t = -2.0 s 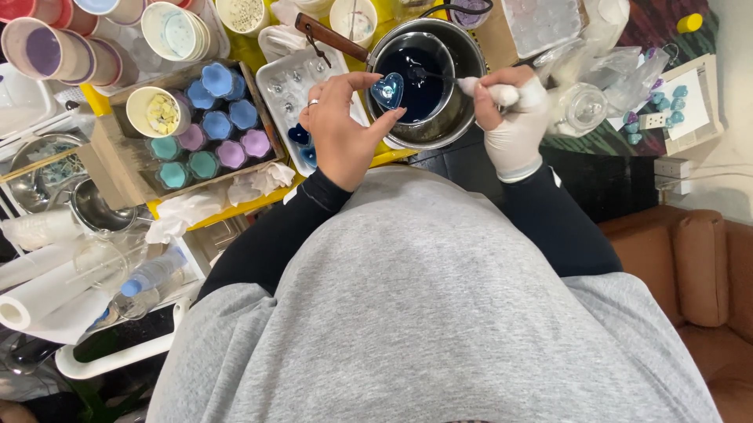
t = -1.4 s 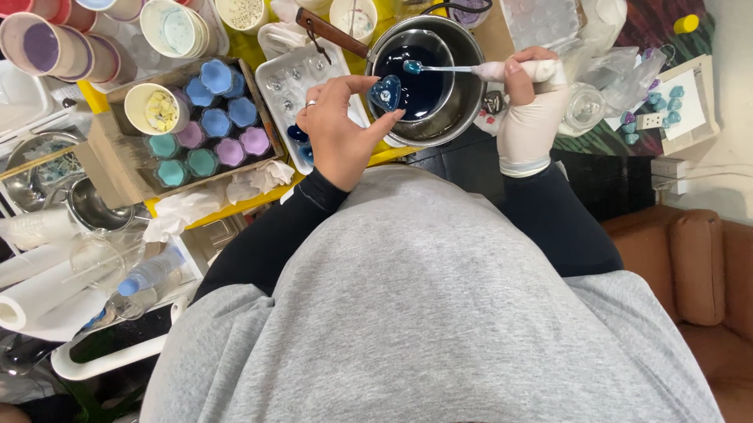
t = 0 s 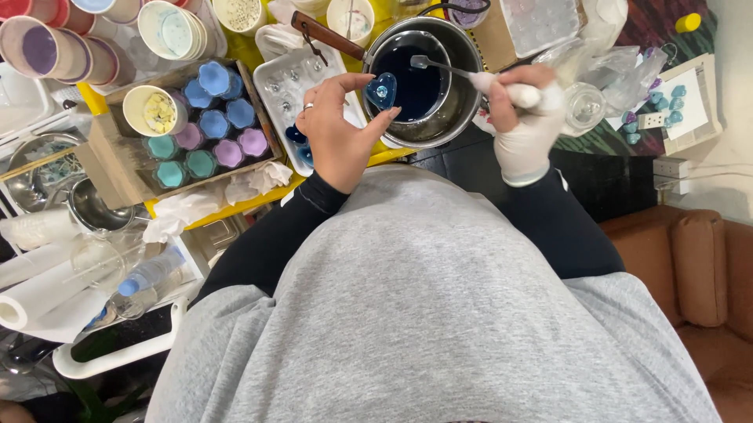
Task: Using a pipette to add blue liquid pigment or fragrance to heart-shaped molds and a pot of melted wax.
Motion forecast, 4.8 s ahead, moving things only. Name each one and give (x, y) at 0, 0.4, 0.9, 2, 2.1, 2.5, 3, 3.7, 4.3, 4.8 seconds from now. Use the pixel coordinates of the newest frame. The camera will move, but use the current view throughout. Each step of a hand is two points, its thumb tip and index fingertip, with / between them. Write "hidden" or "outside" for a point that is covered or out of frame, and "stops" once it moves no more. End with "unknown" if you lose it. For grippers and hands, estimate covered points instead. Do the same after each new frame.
small clear heart-shaped mold: (381, 90) (384, 96) (391, 87) (379, 83) (375, 84) (373, 88) (388, 90) (394, 89) (363, 79) (353, 77)
long metal spoon with white wrapped handle: (476, 79) (461, 72) (492, 73) (475, 69) (466, 71) (468, 66) (488, 67) (468, 108) (474, 69) (460, 59)
left hand: (394, 113)/(367, 83) (395, 119)/(371, 88) (403, 112)/(379, 82) (393, 107)/(366, 80) (391, 107)/(363, 82) (388, 111)/(360, 84) (400, 113)/(375, 85) (406, 112)/(382, 82) (382, 100)/(351, 75) (371, 98)/(339, 71)
right hand: (493, 86)/(504, 84) (485, 69)/(491, 61) (529, 69)/(536, 60) (491, 74)/(508, 63) (479, 73)/(492, 63) (494, 56)/(504, 50) (526, 58)/(541, 49) (485, 122)/(499, 127) (488, 78)/(505, 64) (489, 45)/(492, 43)

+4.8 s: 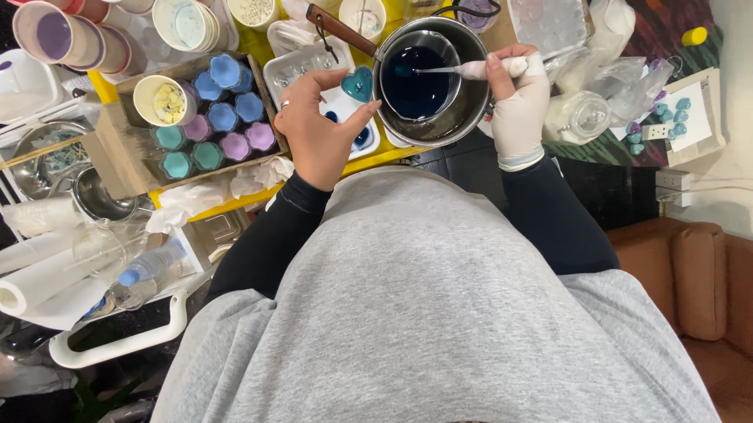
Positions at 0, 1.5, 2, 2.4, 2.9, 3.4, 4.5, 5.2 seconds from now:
small clear heart-shaped mold: (358, 85) (367, 96) (364, 95) (362, 97) (368, 98) stops
long metal spoon with white wrapped handle: (465, 69) (428, 121) (447, 91) (445, 86) (463, 85) (441, 114) (448, 79) (452, 96)
left hand: (375, 105)/(344, 78) (379, 118)/(355, 88) (377, 118)/(352, 90) (375, 118)/(350, 92) (379, 121)/(356, 93) stops
right hand: (494, 57)/(497, 55) (440, 140)/(454, 143) (463, 95)/(475, 91) (479, 76)/(481, 73) (509, 76)/(512, 71) (457, 129)/(469, 133) (483, 68)/(485, 67) (485, 97)/(496, 92)

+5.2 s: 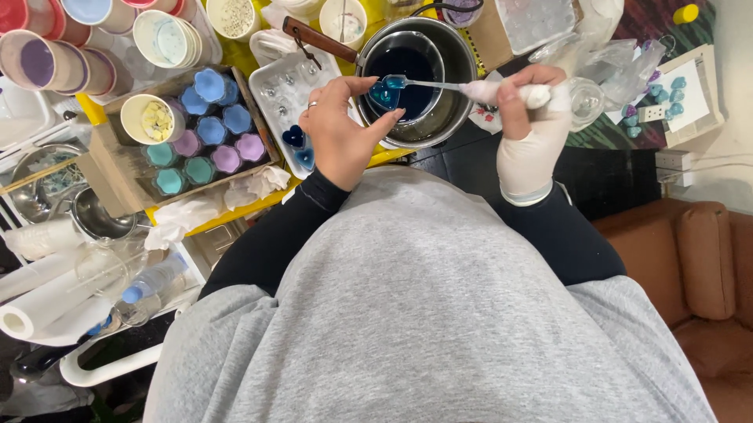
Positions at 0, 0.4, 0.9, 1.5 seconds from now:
long metal spoon with white wrapped handle: (471, 88) (453, 118) (454, 77) (471, 66)
right hand: (505, 87)/(516, 80) (468, 134)/(484, 139) (473, 78)/(481, 71) (509, 54)/(510, 51)

